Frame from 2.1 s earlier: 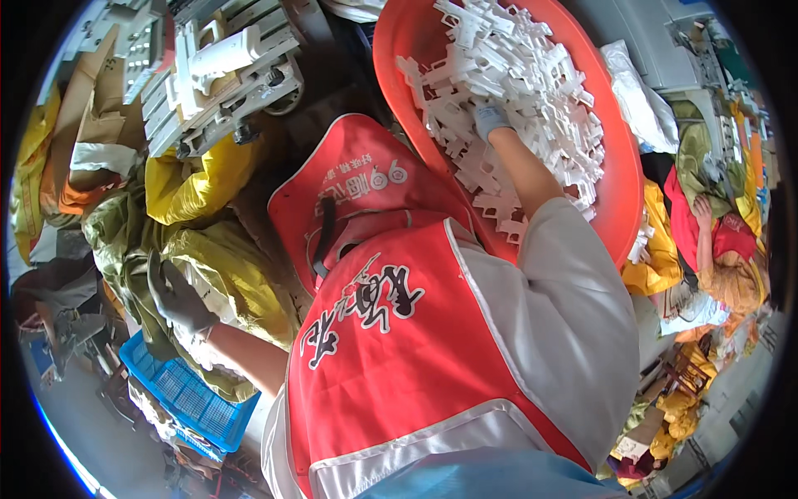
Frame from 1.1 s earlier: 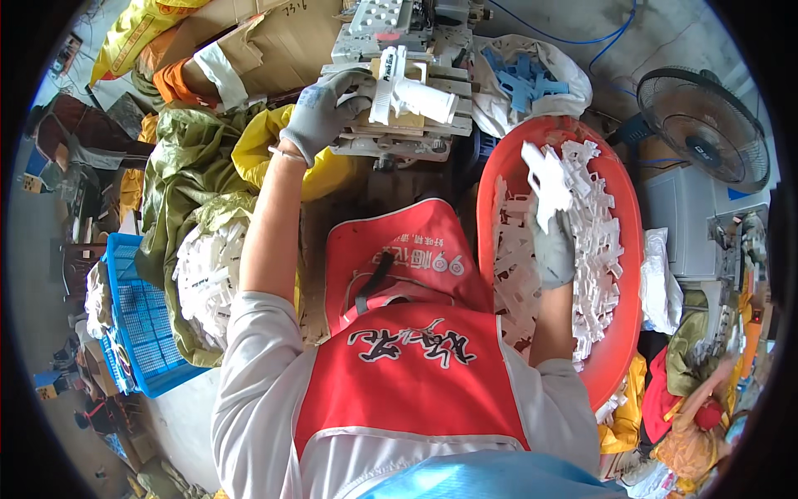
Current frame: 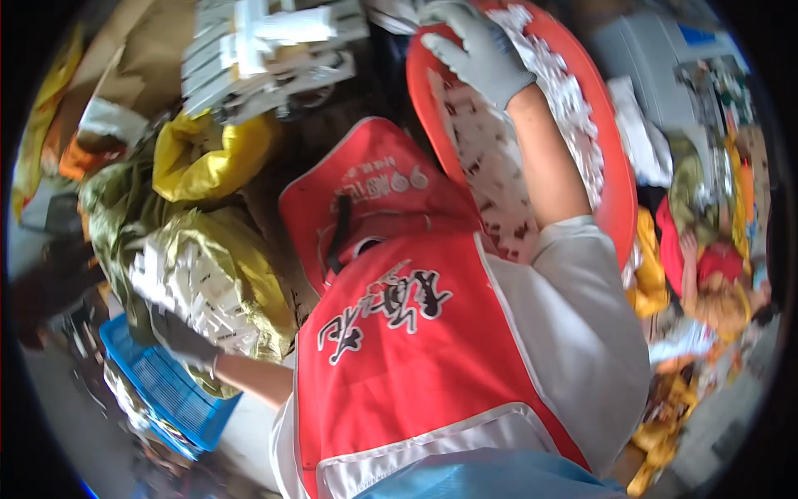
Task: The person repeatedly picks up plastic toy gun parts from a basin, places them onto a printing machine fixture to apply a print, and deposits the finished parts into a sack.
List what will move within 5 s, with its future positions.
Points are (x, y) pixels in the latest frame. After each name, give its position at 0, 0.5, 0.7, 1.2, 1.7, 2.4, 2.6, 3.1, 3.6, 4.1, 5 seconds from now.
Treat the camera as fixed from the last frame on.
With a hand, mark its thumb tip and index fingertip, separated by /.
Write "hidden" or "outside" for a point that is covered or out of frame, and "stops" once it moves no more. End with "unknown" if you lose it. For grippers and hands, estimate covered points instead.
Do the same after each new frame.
white plastic toy gun part: (277, 30) (277, 30) (277, 30) (277, 30) (277, 30) (215, 39) (180, 116) (182, 155) (152, 232) hidden hidden
white plastic toy gun part: hidden hidden hidden hidden hidden outside (280, 16) (258, 28) (279, 35) stops
left hand: (166, 314)/(154, 310) (156, 278)/(147, 274) (164, 251)/(156, 242) (178, 246)/(173, 235) (198, 155)/(190, 139) (192, 95)/(180, 78) (176, 164)/(164, 153) (180, 200)/(170, 190) (161, 288)/(152, 274) (156, 294)/(148, 289) (190, 156)/(179, 138)
right hand: (432, 39)/(432, 19) (524, 162)/(532, 146) (511, 155)/(520, 145) (478, 168)/(475, 154) (479, 151)/(493, 126) (403, 28)/outside (319, 31)/(289, 5) (286, 31)/(258, 26) (343, 34)/(331, 2) (494, 162)/(505, 153) (490, 153)/(486, 135)

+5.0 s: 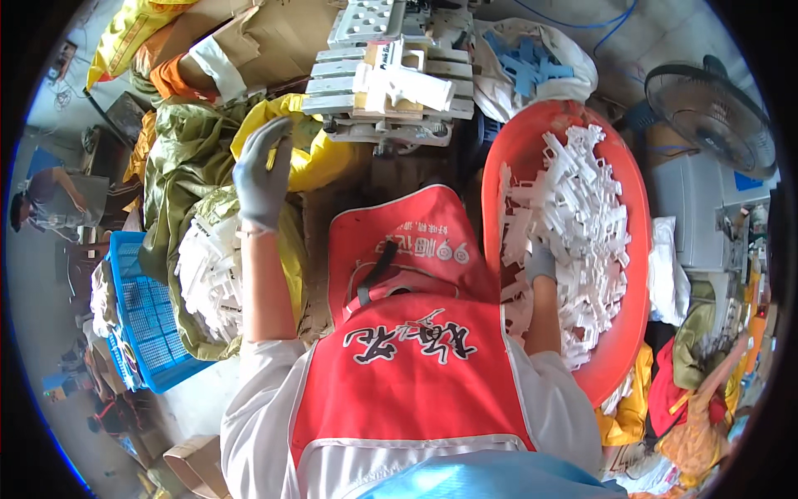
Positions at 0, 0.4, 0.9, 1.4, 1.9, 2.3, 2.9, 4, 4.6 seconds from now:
white plastic toy gun part: (401, 81) (398, 80) (272, 133) (279, 156) (188, 255) hidden hidden hidden hidden
white plastic toy gun part: (549, 222) (551, 171) (404, 69) (407, 80) (407, 80) (407, 80) (407, 80) (303, 88) (230, 177)
white plastic toy gun part: hidden hidden hidden hidden hidden hidden hidden (411, 63) (403, 83)
left hand: (287, 142)/(285, 122) (353, 90)/(358, 60) (251, 169)/(247, 154) (263, 194)/(252, 172) (187, 287)/(178, 273) (216, 233)/(206, 223) (250, 217)/(247, 205) (273, 126)/(268, 105) (217, 217)/(212, 199)
right hand: (528, 252)/(531, 234) (560, 213)/(565, 190) (443, 91)/(435, 69) (476, 114)/(472, 85) (563, 248)/(564, 236) (558, 260)/(561, 259) (525, 262)/(545, 261) (449, 97)/(438, 64) (497, 129)/(500, 104)

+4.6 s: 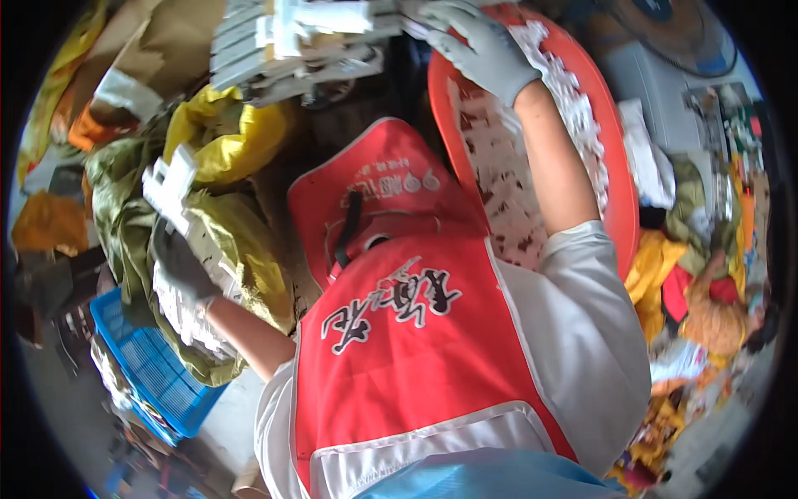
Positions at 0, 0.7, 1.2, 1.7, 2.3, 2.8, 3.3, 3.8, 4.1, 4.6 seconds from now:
white plastic toy gun part: (312, 20) (312, 20) (312, 20) (321, 21) (201, 88) (156, 259) hidden hidden hidden hidden
white plastic toy gun part: hidden hidden (510, 165) (491, 111) (317, 7) (268, 28) (284, 34) stops
green woven sack of parts: (214, 284) (214, 284) (214, 284) (214, 284) (214, 284) (214, 284) (220, 283) (217, 277) (217, 266) (220, 269)
left hand: (171, 234)/(161, 218) (166, 244)/(154, 234) (203, 145)/(192, 128) (267, 54)/(259, 16) (188, 140)/(172, 123) (177, 291)/(160, 288) (199, 354)/(190, 368) (189, 385)/(191, 384) (197, 391)/(196, 391) (181, 291)/(169, 290)
right hand: (439, 39)/(435, 14) (511, 164)/(512, 164) (515, 172)/(510, 165) (510, 140)/(502, 120) (373, 18)/outside (321, 52)/(294, 29) (209, 209)/(208, 174) (195, 163)/(199, 162) (221, 130)/(224, 122) (346, 173)/(332, 159)

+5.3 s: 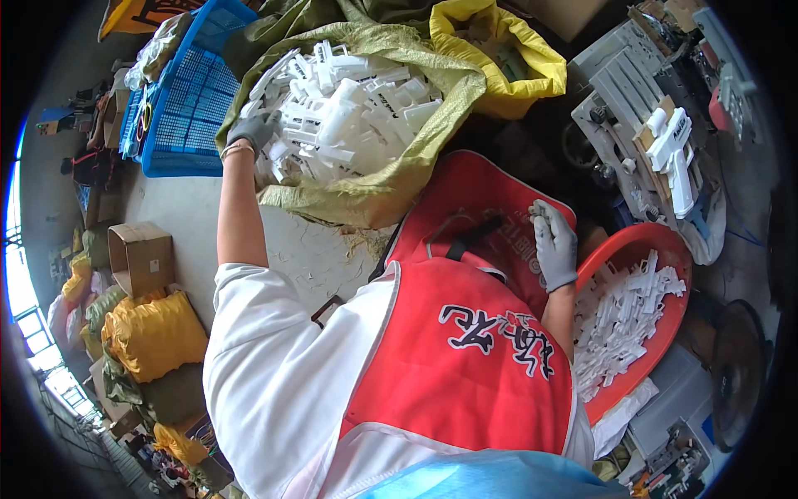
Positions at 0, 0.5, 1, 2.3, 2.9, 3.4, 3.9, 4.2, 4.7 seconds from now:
white plastic toy gun part: (673, 155) (673, 155) (673, 155) (675, 142) (339, 55) hidden hidden hidden hidden
white plastic toy gun part: hidden hidden hidden (696, 232) (667, 148) (669, 159) (669, 159) (669, 159) (666, 151)
left hand: (282, 111)/(274, 110) (309, 77)/(313, 73) (370, 54)/(379, 45) (617, 90)/(635, 72) (300, 67)/(296, 53) (398, 41)/(403, 28) (455, 68)/(463, 55) (486, 82)/(497, 67) (634, 113)/(655, 101)
right hand: (539, 218)/(538, 205) (552, 263)/(556, 253) (575, 290)/(578, 289) (674, 267)/(695, 255) (665, 198)/(674, 178) (535, 318)/(552, 306) (561, 316)/(580, 319) (546, 316)/(567, 309) (613, 314)/(623, 302)

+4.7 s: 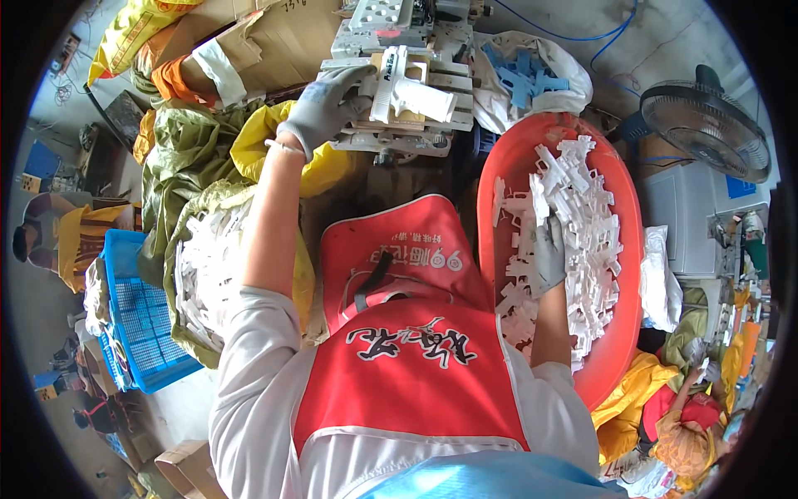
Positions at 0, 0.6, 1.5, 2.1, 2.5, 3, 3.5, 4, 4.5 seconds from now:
white plastic toy gun part: (407, 91) (267, 131) hidden hidden hidden hidden hidden hidden hidden
white plastic toy gun part: (540, 202) (404, 82) (406, 95) (406, 95) (406, 95) (405, 85) (245, 158) (180, 234) hidden
white plastic toy gun part: hidden hidden hidden hidden (541, 236) (546, 170) (404, 86) (409, 95) (409, 95)
left hand: (361, 99)/(366, 72) (244, 168)/(237, 149) (189, 243)/(183, 233) (233, 202)/(230, 187) (309, 128)/(308, 109) (361, 94)/(358, 69) (226, 196)/(216, 180) (176, 258)/(167, 249) (209, 226)/(206, 212)
right hand: (539, 228)/(542, 210) (439, 108)/(424, 79) (495, 218)/(502, 216) (525, 253)/(538, 239) (533, 268)/(535, 251) (557, 207)/(562, 185) (437, 107)/(430, 82) (540, 173)/(541, 163) (516, 212)/(521, 193)

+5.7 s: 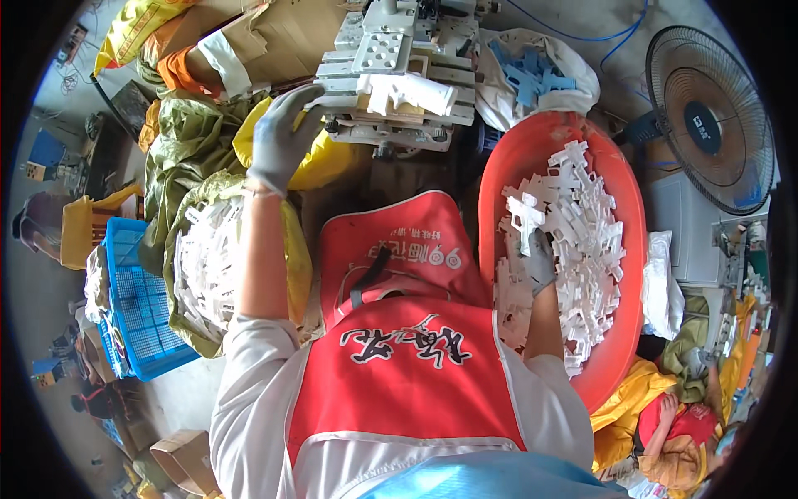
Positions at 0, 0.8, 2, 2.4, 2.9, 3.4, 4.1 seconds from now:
white plastic toy gun part: (407, 92) (323, 84) hidden hidden hidden hidden hidden
white plastic toy gun part: (525, 220) (439, 73) (406, 83) (406, 83) (406, 83) (409, 87) (259, 143)
white plastic toy gun part: hidden hidden hidden hidden (516, 233) (530, 214) (410, 72)
left hand: (316, 111)/(316, 88) (283, 117)/(275, 94) (203, 217)/(197, 204) (234, 184)/(232, 170) (292, 137)/(292, 121) (364, 90)/(361, 61) (232, 180)/(220, 166)
right hand: (533, 232)/(525, 225) (478, 113)/(478, 81) (522, 217)/(532, 209) (517, 267)/(520, 257) (502, 248)/(507, 237) (536, 238)/(533, 226) (453, 103)/(440, 72)

